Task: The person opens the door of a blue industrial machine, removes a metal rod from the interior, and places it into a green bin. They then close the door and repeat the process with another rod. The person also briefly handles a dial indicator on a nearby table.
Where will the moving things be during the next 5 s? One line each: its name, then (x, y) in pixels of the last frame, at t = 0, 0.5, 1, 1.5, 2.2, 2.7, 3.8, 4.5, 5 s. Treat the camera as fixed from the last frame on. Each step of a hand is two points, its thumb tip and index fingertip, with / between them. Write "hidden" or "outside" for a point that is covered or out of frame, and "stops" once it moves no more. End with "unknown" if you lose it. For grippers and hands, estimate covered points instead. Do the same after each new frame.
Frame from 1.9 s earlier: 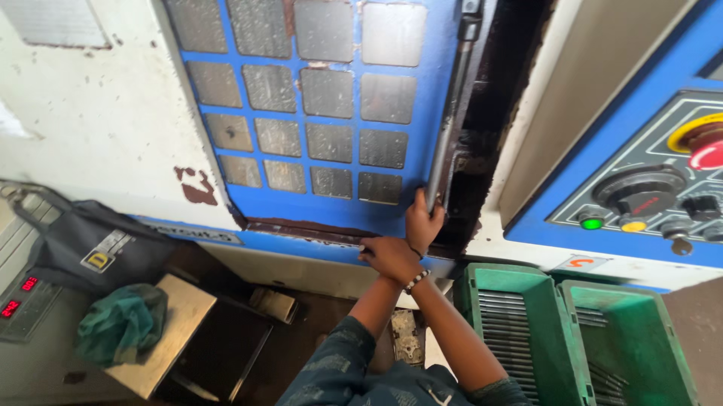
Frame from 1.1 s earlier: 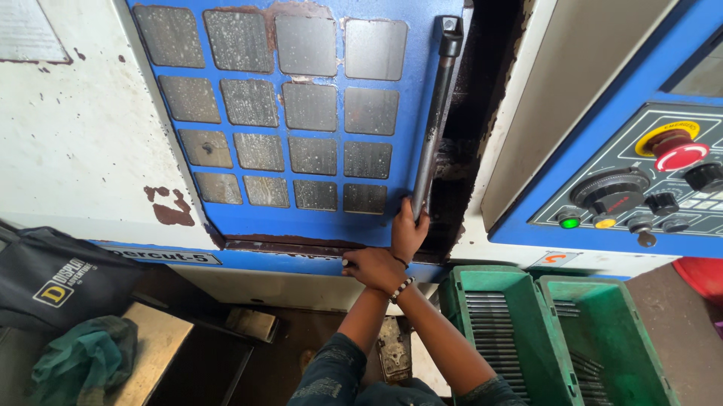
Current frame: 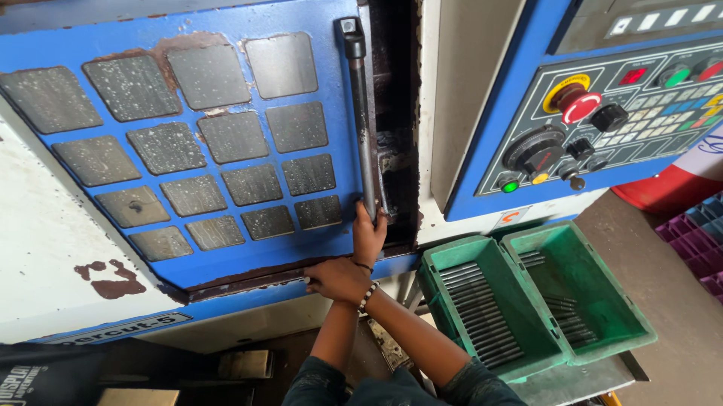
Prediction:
blue sliding machine door with window grid: (215, 167) (208, 165) (222, 173) (231, 174) (220, 171) stops

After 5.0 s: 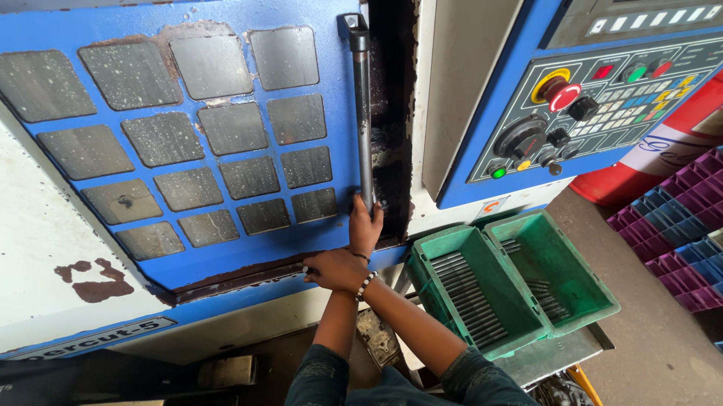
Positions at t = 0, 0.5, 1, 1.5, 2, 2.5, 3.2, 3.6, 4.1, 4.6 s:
metal rod: (307, 270) (307, 272) (306, 271) (306, 270) (307, 270) (307, 269) (308, 269) (305, 270) (298, 269) (292, 272)
right hand: (307, 278)/(312, 272) (306, 280)/(312, 272) (306, 280)/(309, 270) (306, 280)/(307, 269) (306, 279)/(308, 268) (306, 279)/(308, 269) (307, 278)/(311, 271) (303, 278)/(303, 267) (296, 277)/(302, 270) (289, 282)/(294, 271)

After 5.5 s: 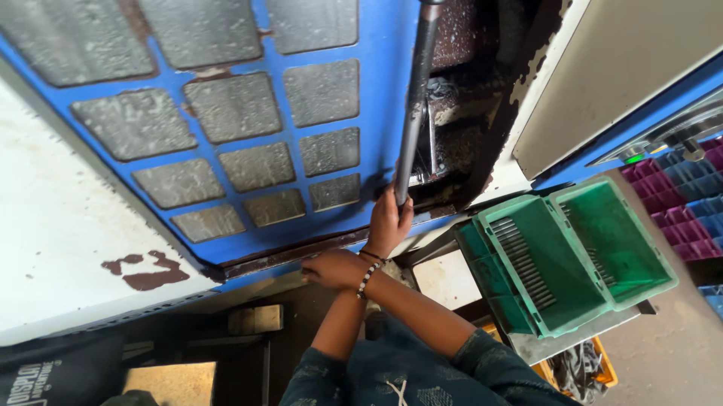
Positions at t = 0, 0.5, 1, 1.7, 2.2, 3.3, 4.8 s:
blue sliding machine door with window grid: (208, 150) (176, 172) (168, 168) (202, 154) (268, 145) (272, 121) (262, 124)
metal rod: (305, 274) (305, 281) (308, 285) (314, 240) (350, 225) (338, 233) (339, 241)
left hand: (410, 201)/(399, 178) (404, 210)/(392, 195) (394, 211)/(387, 200) (420, 195)/(408, 180) (460, 175)/(453, 160) (450, 188)/(443, 178) (444, 186)/(438, 166)
right hand: (305, 278)/(309, 272) (314, 280)/(313, 274) (317, 293)/(314, 282) (322, 247)/(308, 237) (352, 230)/(344, 224) (339, 245)/(332, 232) (343, 250)/(333, 241)

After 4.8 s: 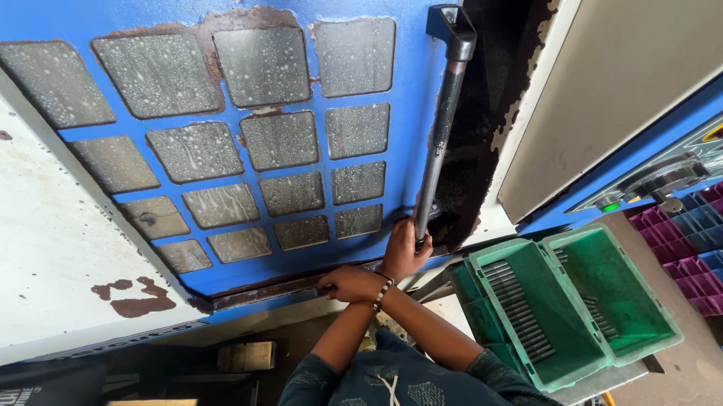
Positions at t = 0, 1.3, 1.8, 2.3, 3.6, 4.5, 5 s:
blue sliding machine door with window grid: (252, 176) (267, 170) (268, 170) (269, 170) (178, 178) (159, 188) (174, 193)
metal rod: (324, 290) (331, 288) (333, 287) (333, 288) (256, 337) (268, 335) (271, 348)
left hand: (429, 238)/(423, 219) (436, 244)/(428, 234) (436, 246)/(430, 234) (440, 241)/(431, 229) (347, 235)/(341, 234) (333, 239)/(330, 237) (339, 244)/(332, 240)
right hand: (327, 299)/(319, 289) (332, 295)/(324, 282) (334, 295)/(327, 281) (336, 297)/(327, 285) (265, 343)/(257, 336) (281, 340)/(277, 338) (282, 351)/(274, 345)

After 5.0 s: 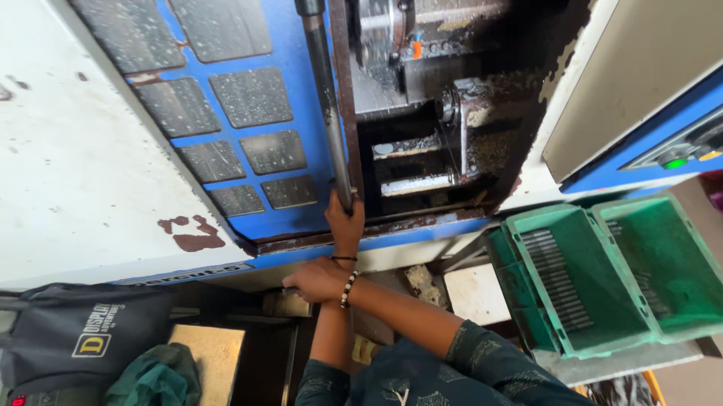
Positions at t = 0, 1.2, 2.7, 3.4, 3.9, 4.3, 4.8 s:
blue sliding machine door with window grid: (198, 139) (202, 146) (232, 142) (252, 127) (252, 126) (251, 131) (252, 132)
metal rod: (289, 292) (302, 314) (343, 285) stops
left hand: (356, 197)/(349, 193) (352, 206)/(353, 202) (416, 191)/(409, 189) (428, 198)/(421, 191) stops
right hand: (299, 296)/(292, 290) (314, 319)/(308, 310) (352, 296)/(343, 285) (349, 300)/(348, 285) (347, 292)/(346, 284) (349, 293)/(345, 286) (353, 290)/(347, 283)

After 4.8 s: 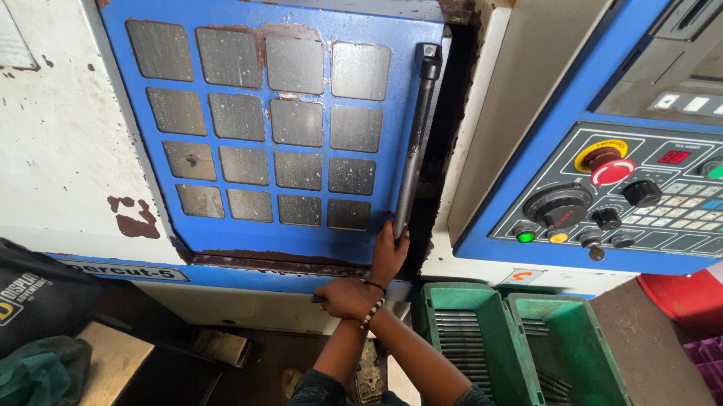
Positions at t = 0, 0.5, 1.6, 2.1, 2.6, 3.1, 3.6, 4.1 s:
blue sliding machine door with window grid: (269, 147) (273, 145) (278, 147) (275, 151) (273, 151) (266, 153) (270, 158) (228, 152)
metal rod: (320, 299) (320, 297) (315, 301) (311, 297) (308, 295) (305, 293) (289, 283) (256, 282)
left hand: (407, 232)/(402, 225) (409, 233)/(402, 226) (413, 243)/(405, 233) (412, 243)/(403, 230) (410, 245)/(402, 231) (402, 242)/(395, 228) (397, 253)/(393, 239) (363, 246)/(358, 233)
right hand: (324, 306)/(320, 300) (323, 306)/(321, 300) (313, 310)/(313, 303) (307, 303)/(309, 299) (305, 301)/(305, 295) (304, 300)/(303, 292) (283, 289)/(284, 277) (251, 291)/(255, 282)

